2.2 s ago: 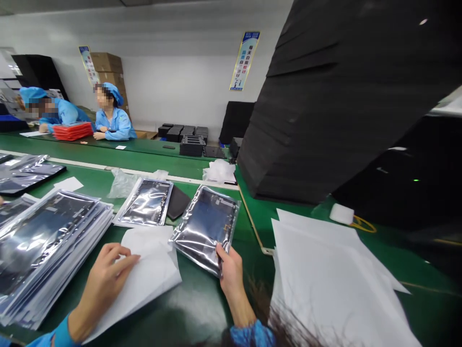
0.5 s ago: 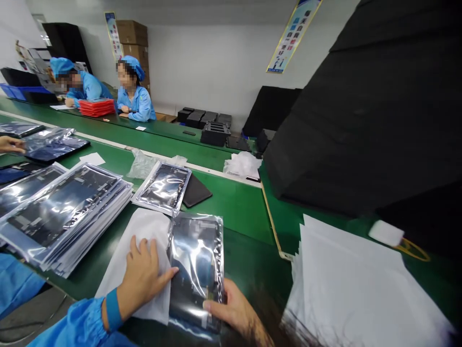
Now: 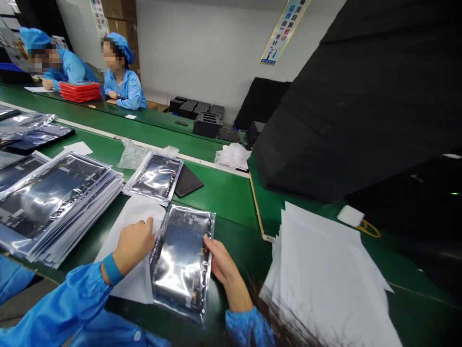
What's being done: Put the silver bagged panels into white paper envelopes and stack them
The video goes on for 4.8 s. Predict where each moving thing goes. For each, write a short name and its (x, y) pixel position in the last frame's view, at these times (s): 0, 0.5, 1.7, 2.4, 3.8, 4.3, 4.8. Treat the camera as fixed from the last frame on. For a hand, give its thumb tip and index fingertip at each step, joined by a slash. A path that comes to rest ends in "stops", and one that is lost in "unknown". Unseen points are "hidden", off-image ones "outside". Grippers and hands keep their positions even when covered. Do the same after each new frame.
silver bagged panel: (183, 260) (186, 266) hidden (180, 270) (188, 273) (199, 256) (209, 242)
white paper envelope: (131, 251) (131, 254) (135, 260) (134, 260) (140, 259) (151, 230) (183, 203)
left hand: (149, 232)/(149, 228) (155, 215)/(156, 213) (170, 206)/(170, 209) (170, 205)/(172, 207) (191, 235)/(189, 229) (185, 200)/(188, 192) (169, 232)/(168, 242)

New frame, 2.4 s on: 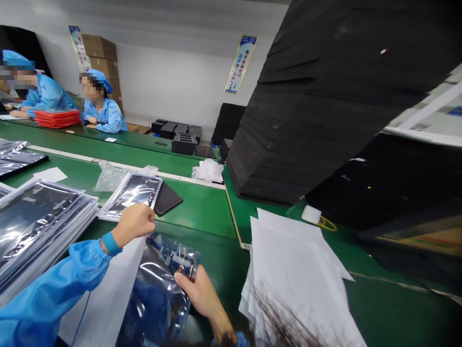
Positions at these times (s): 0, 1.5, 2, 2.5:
silver bagged panel: (159, 297) (166, 300) (178, 278) (188, 261)
white paper envelope: (107, 294) (113, 291) (125, 255) (160, 223)
left hand: (147, 226)/(150, 228) (169, 256)/(167, 250) (159, 220)/(163, 211) (144, 256)/(145, 267)

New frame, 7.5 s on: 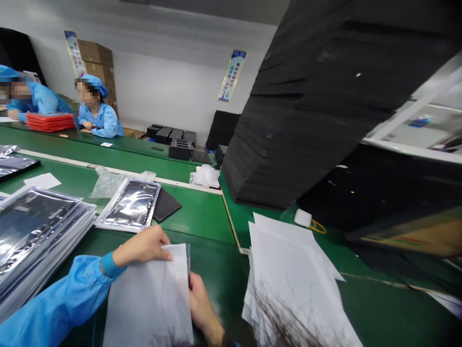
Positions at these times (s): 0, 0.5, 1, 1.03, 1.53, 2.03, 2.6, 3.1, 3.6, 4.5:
white paper envelope: (150, 299) (151, 304) (165, 284) (164, 284) (150, 271) (245, 270) (277, 263) stops
silver bagged panel: (131, 203) (131, 203) (131, 203) (131, 203) (131, 203) (131, 203) (131, 203) (131, 207) (130, 203) (186, 215)
white paper envelope: hidden hidden hidden hidden hidden hidden hidden hidden (137, 230) (128, 206)
left hand: (172, 258)/(162, 258) (178, 257)/(183, 251) (160, 242)/(163, 244) (160, 242)/(163, 244) (151, 238)/(156, 234) (148, 232)/(153, 238) (123, 224)/(128, 223) (118, 224)/(124, 226) unknown

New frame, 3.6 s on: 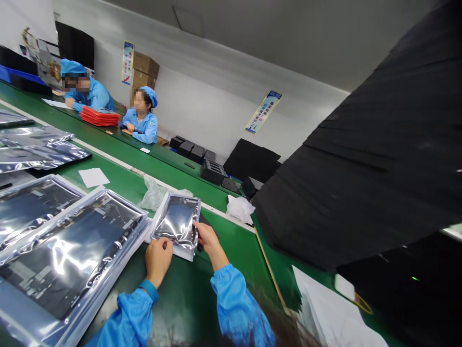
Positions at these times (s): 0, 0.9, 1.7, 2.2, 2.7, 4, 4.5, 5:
silver bagged panel: (178, 221) (249, 257) (255, 284) (229, 294) (221, 304) hidden hidden hidden
white paper envelope: (182, 253) (175, 223) (202, 251) (184, 256) (179, 249) (237, 249) (240, 263) (238, 256)
right hand: (189, 221)/(192, 226) (252, 271)/(248, 270) (257, 286)/(253, 282) (233, 292)/(228, 284) (236, 293)/(229, 286) unknown

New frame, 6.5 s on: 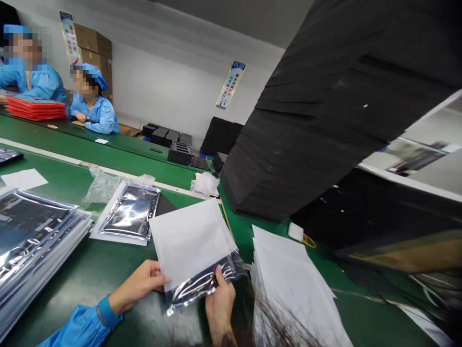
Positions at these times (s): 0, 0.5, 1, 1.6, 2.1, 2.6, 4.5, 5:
silver bagged panel: (204, 283) (205, 282) (193, 295) (184, 319) (179, 318) (188, 298) hidden hidden
white paper envelope: (192, 241) (190, 244) (142, 297) (131, 319) (125, 319) (171, 260) (146, 315) (139, 321)
left hand: (174, 275)/(175, 274) (178, 282)/(171, 290) (183, 247)/(187, 236) (179, 264)/(174, 266) (174, 278)/(166, 274) (172, 267)/(177, 257) (188, 282)/(174, 275) (195, 297)/(191, 283)
right hand: (217, 263)/(217, 261) (217, 262)/(217, 259) (191, 280)/(188, 273) (164, 314)/(164, 316) (164, 312)/(165, 302) (194, 274)/(194, 264) unknown

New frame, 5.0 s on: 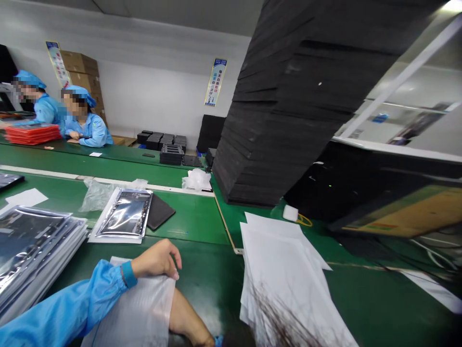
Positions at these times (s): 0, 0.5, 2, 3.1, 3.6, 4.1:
white paper envelope: (135, 308) (168, 281) (234, 227) stops
silver bagged panel: (126, 212) (126, 212) (126, 212) (120, 210) (164, 235) (176, 244)
white paper envelope: hidden hidden hidden (16, 229) (16, 229) (99, 208)
left hand: (183, 281)/(180, 270) (143, 231)/(143, 227) (109, 236)/(114, 227) (110, 240)/(113, 227) (120, 233)/(127, 224) (129, 222)/(133, 224)

